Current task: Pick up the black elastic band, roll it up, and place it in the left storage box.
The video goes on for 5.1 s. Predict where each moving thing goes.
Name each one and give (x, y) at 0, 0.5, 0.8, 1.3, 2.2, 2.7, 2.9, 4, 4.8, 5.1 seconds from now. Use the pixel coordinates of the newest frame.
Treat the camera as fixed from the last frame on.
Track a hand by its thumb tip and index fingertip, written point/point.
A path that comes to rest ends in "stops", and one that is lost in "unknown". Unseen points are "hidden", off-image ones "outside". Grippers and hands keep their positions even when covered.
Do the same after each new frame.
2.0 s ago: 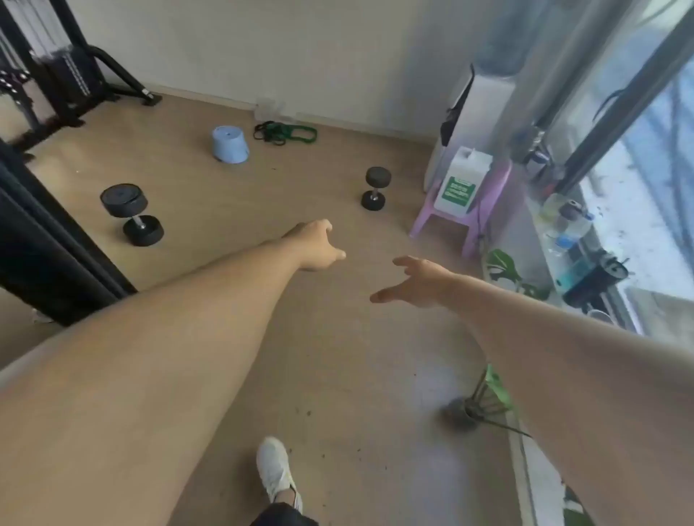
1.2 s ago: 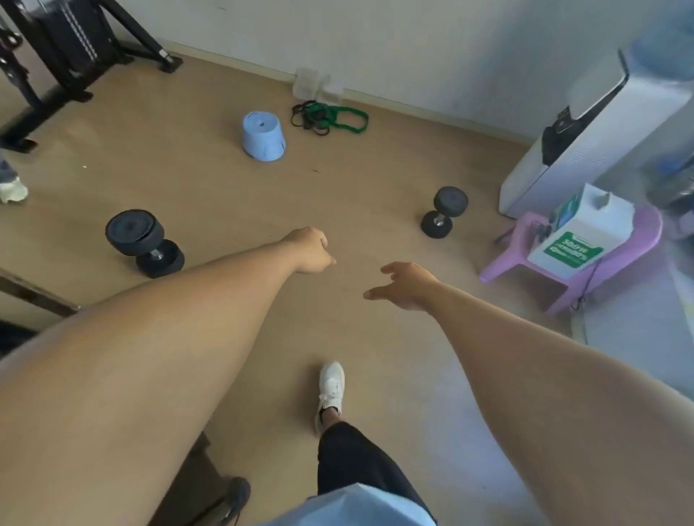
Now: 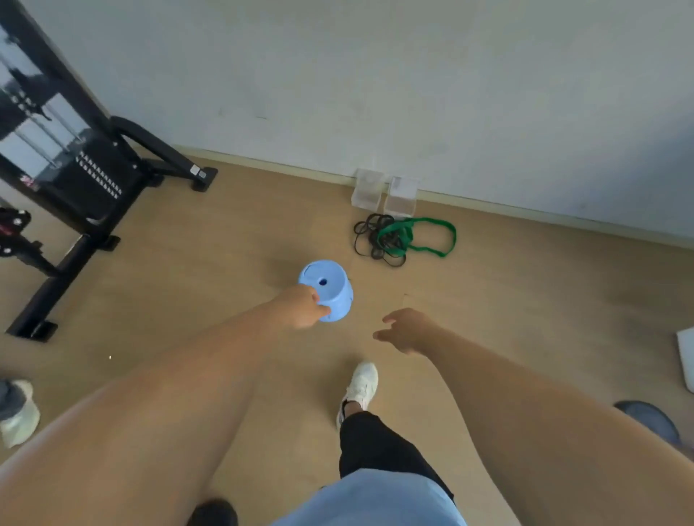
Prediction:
wide black elastic band: (378, 235) (378, 235) (378, 235) (378, 235) (379, 215) (384, 183) (397, 162) (389, 161) (385, 164) (393, 190)
left hand: (328, 308)/(317, 311) (341, 146)/(338, 151) (349, 142)/(348, 146) (367, 188)/(367, 189) (371, 209)/(372, 208) (387, 165)/(388, 164) (394, 138)/(392, 140) (390, 153)/(388, 161) (392, 156)/(386, 157) (379, 165)/(387, 154)
right hand: (371, 333)/(384, 321) (375, 181)/(381, 182) (369, 163)/(375, 168) (376, 199)/(377, 199) (382, 216)/(382, 214) (380, 177)/(389, 164) (377, 178)/(379, 174) (395, 158)/(397, 138) (381, 179)/(380, 177) (423, 180)/(422, 179)

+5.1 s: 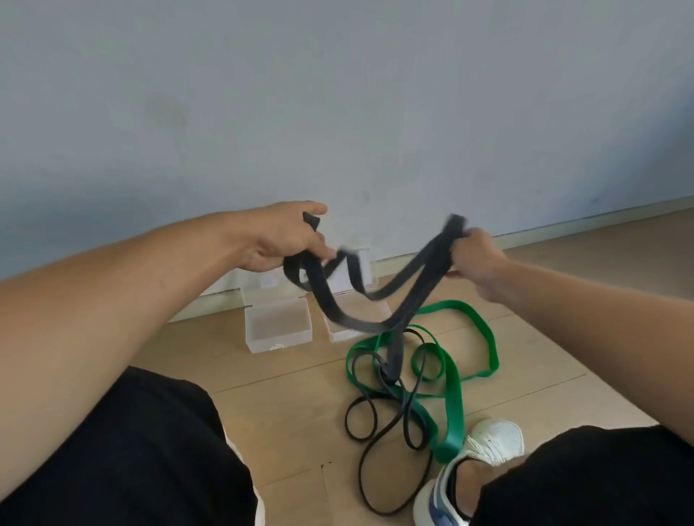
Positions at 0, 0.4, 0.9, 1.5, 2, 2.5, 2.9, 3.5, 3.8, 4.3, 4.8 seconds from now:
wide black elastic band: (374, 304) (420, 287) (371, 293) (360, 276) (355, 274) (352, 243) (356, 238) (360, 253) (363, 238) (363, 221) (359, 250)
left hand: (331, 257)/(331, 216) (332, 243)/(328, 240) (362, 265)/(374, 249) (334, 246)/(329, 224) (348, 242)/(341, 250) (334, 221)/(347, 242) (360, 244)/(362, 253) (351, 236)/(367, 263) (365, 230)/(352, 240) (339, 215)/(355, 241) (354, 238)/(368, 266)
right hand: (453, 250)/(445, 249) (570, 251)/(563, 227) (377, 298)/(356, 282) (331, 278)/(325, 262) (330, 263)/(327, 241) (345, 249)/(337, 224) (343, 241)/(337, 212) (327, 248)/(327, 183) (351, 236)/(320, 158) (330, 227)/(360, 116) (320, 251)/(333, 137)

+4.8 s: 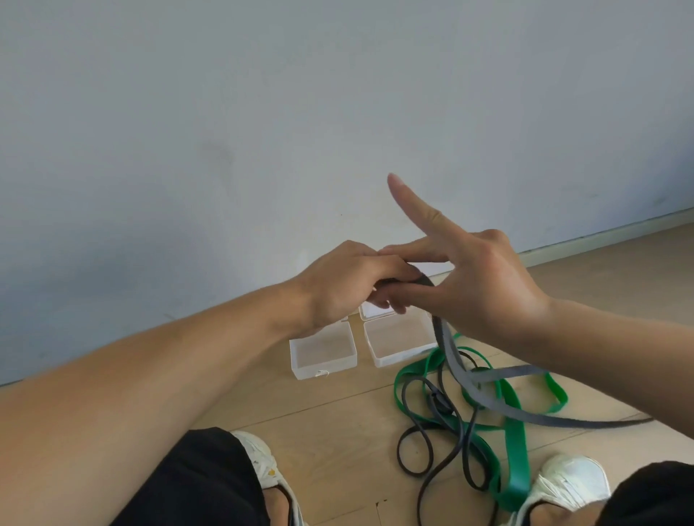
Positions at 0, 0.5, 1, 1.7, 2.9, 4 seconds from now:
wide black elastic band: (418, 282) (422, 261) (413, 267) (414, 267) (417, 275) (403, 256)
left hand: (412, 269)/(429, 298) (423, 256)/(413, 278) (405, 269)/(407, 294) (408, 279)/(403, 304) (440, 290)/(416, 298) (408, 243)/(428, 268)
right hand: (379, 288)/(390, 171) (387, 262)/(374, 165) (382, 300)/(376, 261) (392, 306)/(382, 247) (386, 295)/(389, 279) (384, 295)/(371, 238)

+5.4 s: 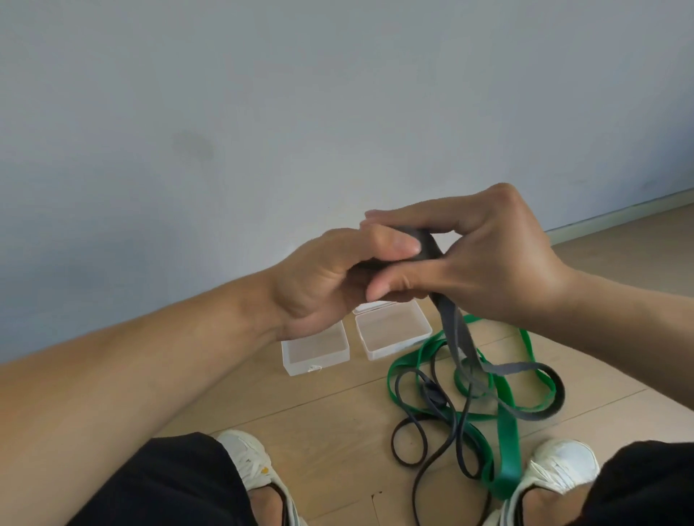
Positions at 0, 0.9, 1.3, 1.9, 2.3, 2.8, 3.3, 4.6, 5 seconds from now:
wide black elastic band: (418, 247) (365, 258) (375, 272) (381, 200) (388, 267) (374, 263) (369, 276) (403, 276) (395, 275)
left hand: (411, 256)/(433, 265) (387, 268)/(376, 250) (391, 267)/(379, 257) (375, 172)/(373, 186) (405, 262)/(396, 264) (369, 259)/(376, 266) (406, 280)/(399, 293) (398, 277)/(384, 250) (393, 278)/(399, 266)
right hand: (374, 286)/(368, 225) (379, 314)/(388, 236) (412, 266)/(437, 249) (382, 223)/(418, 210) (395, 273)/(401, 250) (374, 276)/(379, 244) (377, 280)/(365, 274) (379, 284)/(376, 269) (376, 299)/(368, 259)

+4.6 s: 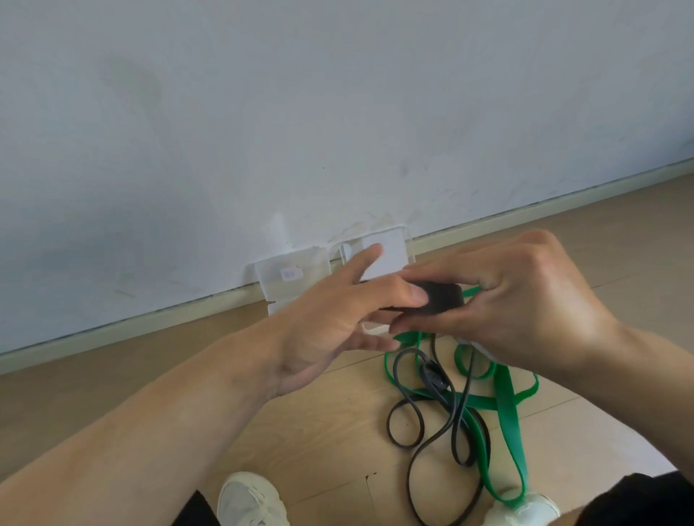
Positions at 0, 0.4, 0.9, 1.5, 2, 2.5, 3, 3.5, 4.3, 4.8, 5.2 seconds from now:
wide black elastic band: (432, 297) (423, 302) (400, 305) (406, 278) (389, 290) (386, 288) (350, 245) (343, 276) (348, 292) (361, 277) (371, 304)
left hand: (428, 309)/(398, 243) (420, 309)/(420, 271) (466, 332)/(395, 260) (410, 300)/(427, 272) (390, 284)/(416, 266) (428, 317)/(419, 270) (326, 208)/(350, 211) (376, 255)/(350, 213) (371, 269)/(368, 255) (345, 227)/(379, 236) (407, 313)/(387, 274)
right hand: (399, 316)/(394, 288) (399, 354)/(385, 281) (403, 309)/(384, 297) (406, 317)/(396, 271) (389, 342)/(375, 275) (390, 318)/(391, 295) (387, 290)/(413, 274) (380, 289)/(403, 269) (375, 322)/(424, 294) (384, 311)/(425, 280) (383, 338)/(429, 303)

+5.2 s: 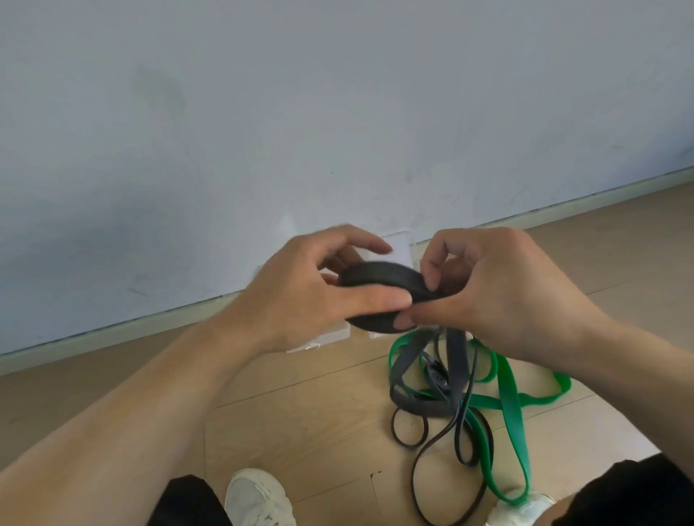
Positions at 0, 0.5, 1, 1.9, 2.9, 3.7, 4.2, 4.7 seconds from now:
wide black elastic band: (382, 293) (400, 300) (408, 293) (400, 303) (366, 302) (375, 299) (383, 302) (380, 295)
left hand: (415, 299)/(396, 267) (409, 303)/(406, 281) (401, 308)/(402, 291) (402, 278)/(403, 274) (376, 260)/(379, 263) (365, 248)/(368, 265) (374, 253)/(374, 270) (384, 241)/(388, 256)
right hand: (393, 324)/(435, 292) (397, 335)/(442, 274) (416, 318)/(430, 273) (416, 313)/(450, 273) (416, 300)/(433, 288) (411, 269)/(415, 268) (419, 292)/(402, 281) (409, 289)/(438, 277)

